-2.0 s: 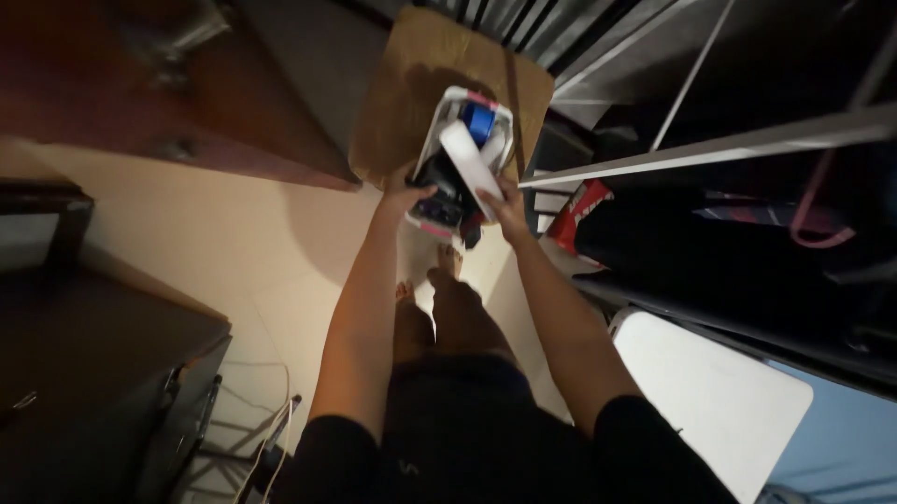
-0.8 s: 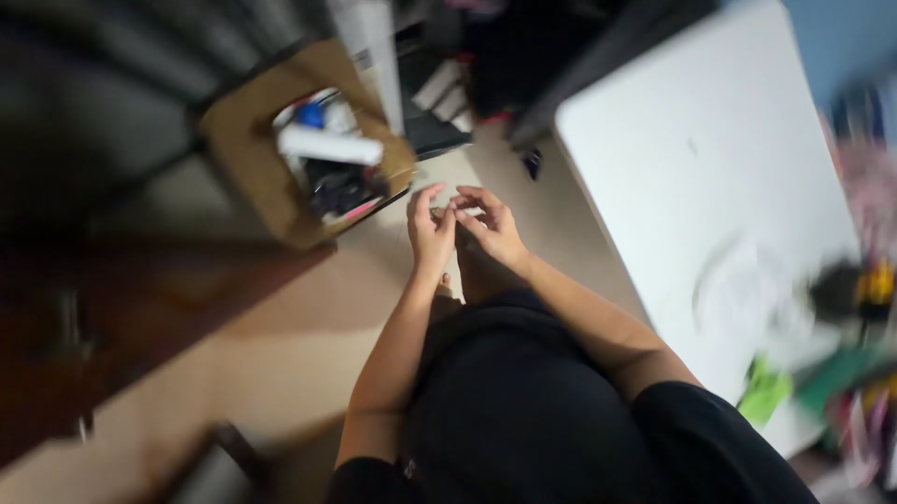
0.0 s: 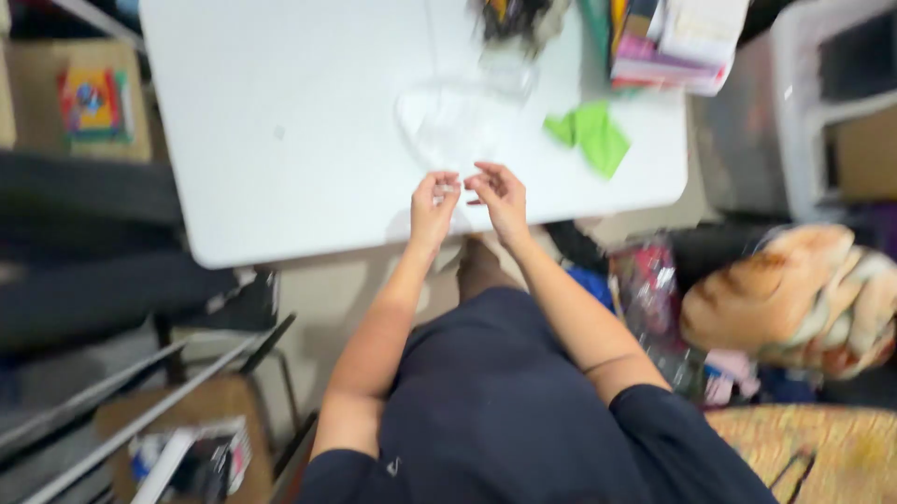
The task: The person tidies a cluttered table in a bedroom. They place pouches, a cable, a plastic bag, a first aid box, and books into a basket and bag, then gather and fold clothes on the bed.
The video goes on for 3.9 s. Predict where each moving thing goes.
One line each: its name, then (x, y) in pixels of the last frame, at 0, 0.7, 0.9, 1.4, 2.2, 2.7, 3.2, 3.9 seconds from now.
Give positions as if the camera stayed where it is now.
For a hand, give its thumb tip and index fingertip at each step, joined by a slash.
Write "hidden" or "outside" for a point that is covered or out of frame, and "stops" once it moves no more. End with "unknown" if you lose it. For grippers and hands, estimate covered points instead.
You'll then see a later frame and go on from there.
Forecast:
black woven basket: (516, 20) outside (523, 6) (512, 40) stops
grey plush doll with red hair: hidden outside outside (471, 15) (442, 11) stops
black power adapter with cable: hidden (523, 4) (526, 29) (542, 35) (484, 51) (434, 80) (376, 53) (405, 67)
yellow satin cloth: (496, 7) (496, 7) (496, 7) (496, 7) (496, 7) (452, 65) (485, 87) (532, 65)
beige fabric pouch: (549, 17) (549, 17) (549, 17) (549, 17) (549, 17) (549, 17) (549, 17) outside
left hand: (456, 192)/(456, 177) outside outside (451, 21)/(448, 2) (442, 31)/(481, 32) (424, 76)/(435, 65) (356, 55)/(378, 30) (388, 60)/(413, 45)
right hand: (474, 183)/(475, 166) (518, 18)/outside (520, 42)/(532, 16) (562, 57)/(565, 46) (512, 79)/(511, 65) (476, 67)/(473, 28) (506, 82)/(509, 69) (547, 34)/(558, 19)

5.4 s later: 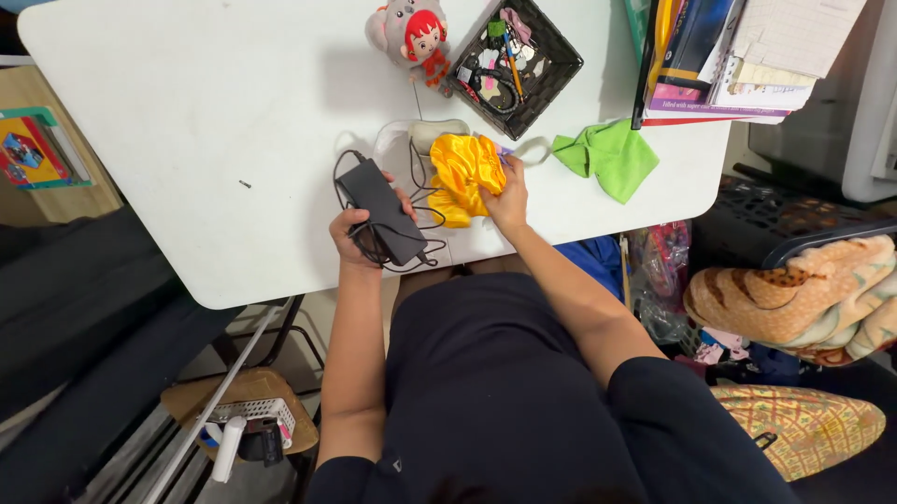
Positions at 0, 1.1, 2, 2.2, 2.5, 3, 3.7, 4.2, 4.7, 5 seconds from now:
black woven basket: (513, 66) (513, 66) (513, 66) (513, 66) (513, 66) (527, 66) (493, 92) (400, 177) (325, 309) (290, 448)
grey plush doll with red hair: (412, 36) (412, 36) (418, 24) (437, 54) (495, 59) (497, 80) (450, 102) (375, 217) (311, 346) (283, 478)
black power adapter with cable: (381, 213) (524, 64) (516, 43) (528, 47) (531, 42) (531, 42) (513, 82) (411, 172) (331, 292) (291, 418)
yellow satin cloth: (464, 175) (537, 59) (500, 73) (500, 73) (500, 73) (500, 73) (543, 78) (447, 157) (348, 263) hidden
beige fabric pouch: (437, 134) (437, 134) (437, 134) (437, 134) (437, 134) (437, 134) (437, 134) (418, 192) (403, 237) (197, 475)
left hand: (360, 215)/(389, 177) (528, 45)/(518, 12) (441, 21)/outside (458, 58)/(421, 14) (527, 77)/(499, 41) (499, 66)/(472, 41) (455, 139)/(403, 65) (389, 246)/(342, 190) (343, 348)/(276, 321) (326, 450)/(259, 431)
right hand: (478, 186)/(489, 162) (546, 103)/(535, 55) (527, 107)/(519, 72) (534, 114)/(531, 78) (526, 122)/(530, 86) (564, 80)/(585, 61) (552, 115)/(554, 102) (465, 183)/(466, 154) (416, 271)/(403, 254) outside

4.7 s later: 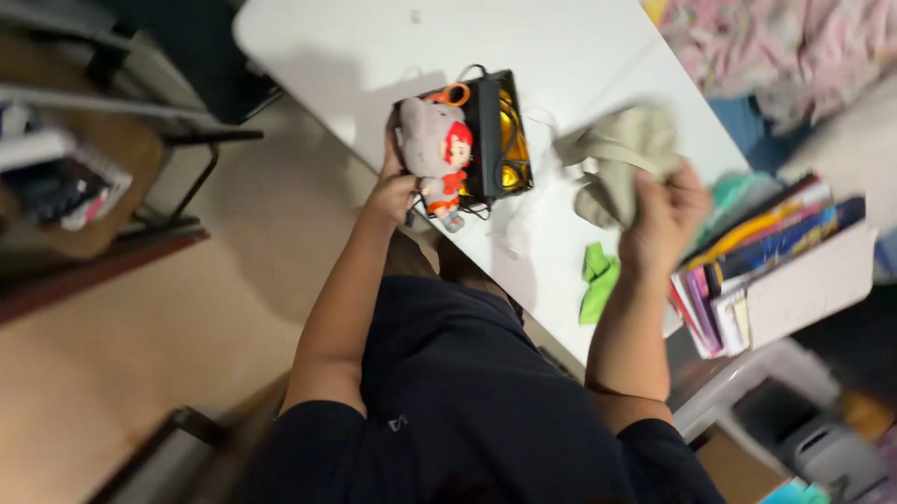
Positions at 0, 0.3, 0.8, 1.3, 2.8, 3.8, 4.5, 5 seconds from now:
white plastic basket with toiletries: (56, 175) (56, 175) (56, 175) (56, 175) (76, 143) (77, 157) stops
black woven basket: (469, 140) (285, 208) (27, 338) outside (8, 221) outside hidden hidden
grey plush doll with red hair: (437, 147) (286, 205) (38, 342) outside outside outside hidden hidden
black power adapter with cable: (486, 137) (349, 173) hidden hidden hidden hidden hidden hidden
beige fabric pouch: (621, 157) (338, 94) (44, 273) outside (7, 197) outside hidden hidden
left hand: (426, 182)/(398, 106) (311, 234)/(264, 153) (97, 347)/(59, 306) (30, 322)/(11, 309) (29, 233)/(20, 221) (173, 227)/(182, 215) (477, 213)/(494, 197) (551, 253)/(565, 252)
right hand: (643, 176)/(651, 159) (368, 201)/(371, 170) (12, 307)/(45, 287) (100, 196)/(93, 186) (119, 164)/(121, 152) (186, 226)/(194, 214) (495, 216)/(523, 210) (581, 273)/(602, 279)

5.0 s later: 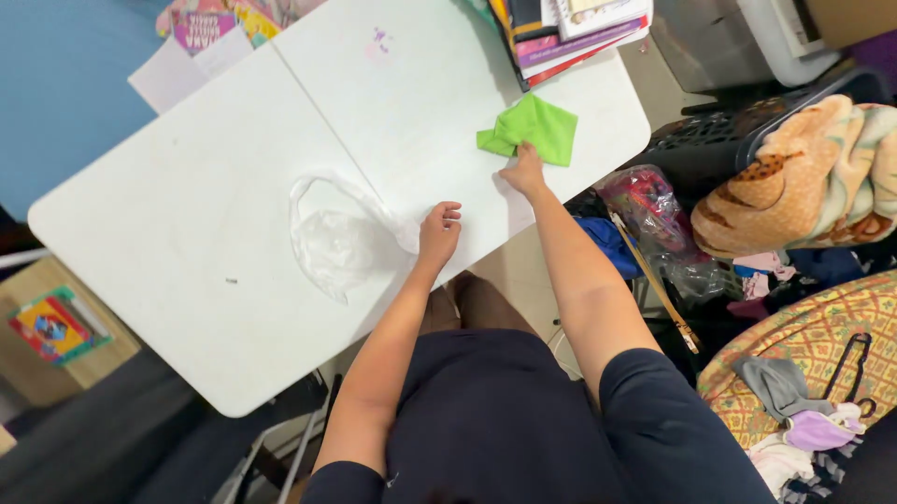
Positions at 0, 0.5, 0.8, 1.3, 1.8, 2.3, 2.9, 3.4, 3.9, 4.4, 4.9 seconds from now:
green cloth: (533, 130) (514, 172) stops
stack of books and papers: (572, 31) (572, 31) outside outside (490, 23) (392, 131) (399, 140) stops
first aid box: outside outside outside outside outside outside outside outside (547, 155) stops
white folding table: (350, 175) (350, 175) (350, 175) (350, 175) (350, 175) (350, 175) (350, 175) (350, 175) (350, 175) (377, 221) (372, 213)
left hand: (453, 222)/(457, 205) (489, 70)/(475, 58) outside outside (466, 83)/(428, 56) (386, 174)/(355, 159) (500, 55)/(466, 32) (521, 22)/(476, 37) (472, 198)/(459, 200) (399, 296)/(395, 295) (400, 301)/(393, 298)
right hand: (498, 168)/(513, 142) (618, 37)/(619, 43) outside outside (547, 24)/outside (432, 121)/(440, 98) outside outside (569, 105)/(574, 111) (492, 231)/(481, 236) (491, 235)/(481, 237)

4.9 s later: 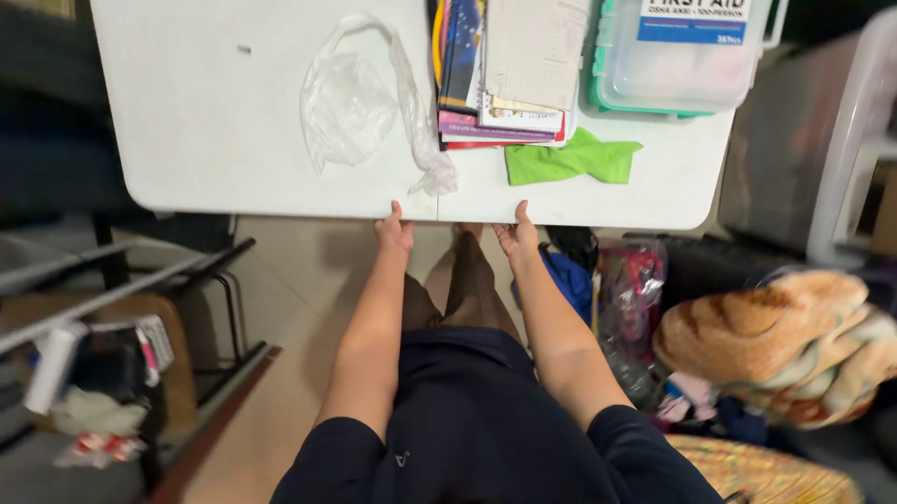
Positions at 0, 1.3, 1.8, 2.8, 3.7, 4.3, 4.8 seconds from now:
white folding table: (428, 105) (417, 173) (440, 144) stops
white electrical cord: hidden (589, 464) (625, 460) hidden hidden hidden hidden
left hand: (397, 202)/(390, 198) (497, 306)/(487, 292) (659, 368)/(665, 365) (868, 371)/(874, 369) outside outside outside
right hand: (525, 200)/(511, 199) (581, 398)/(587, 394) (680, 437)/(681, 434) (852, 460)/(854, 452) outside outside outside

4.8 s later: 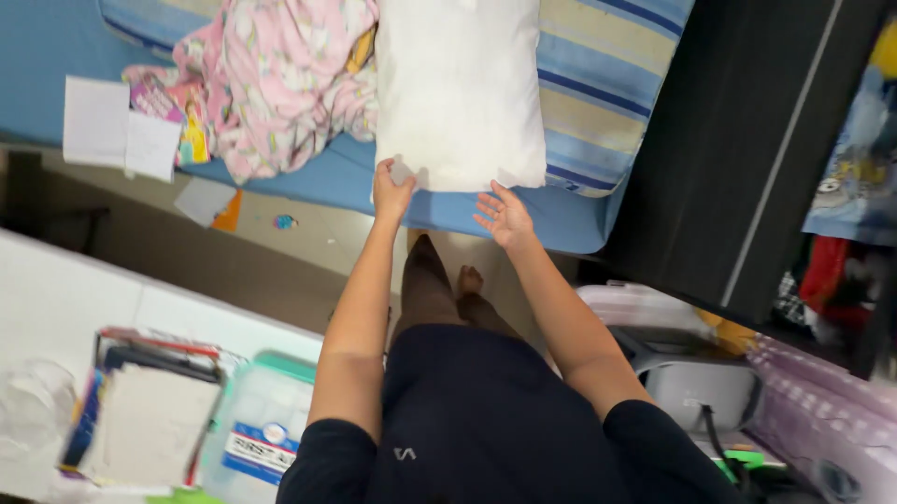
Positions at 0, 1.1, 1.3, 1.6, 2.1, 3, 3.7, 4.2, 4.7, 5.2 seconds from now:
white pillow: (460, 91) (577, 127) (623, 137) (699, 110) outside outside hidden hidden hidden hidden
pink patterned blanket: (273, 84) (273, 84) (273, 84) (273, 84) (273, 84) (273, 84) (329, 62) (327, 82) (351, 99) (351, 99)
left hand: (412, 178)/(390, 161) (554, 117)/(564, 132) (570, 132)/(575, 138) (614, 113)/(625, 108) outside (475, 84)/(473, 64) (299, 134)/(253, 108) (309, 144)/(296, 136) (173, 192)/(166, 190) (155, 178)/(145, 181)
right hand: (496, 186)/(491, 187) (619, 229)/(602, 224) (660, 229)/(658, 215) (711, 239)/(720, 215) outside (513, 87)/(517, 61) outside (321, 38)/(327, 4) (217, 133)/(233, 126) (227, 121)/(232, 114)

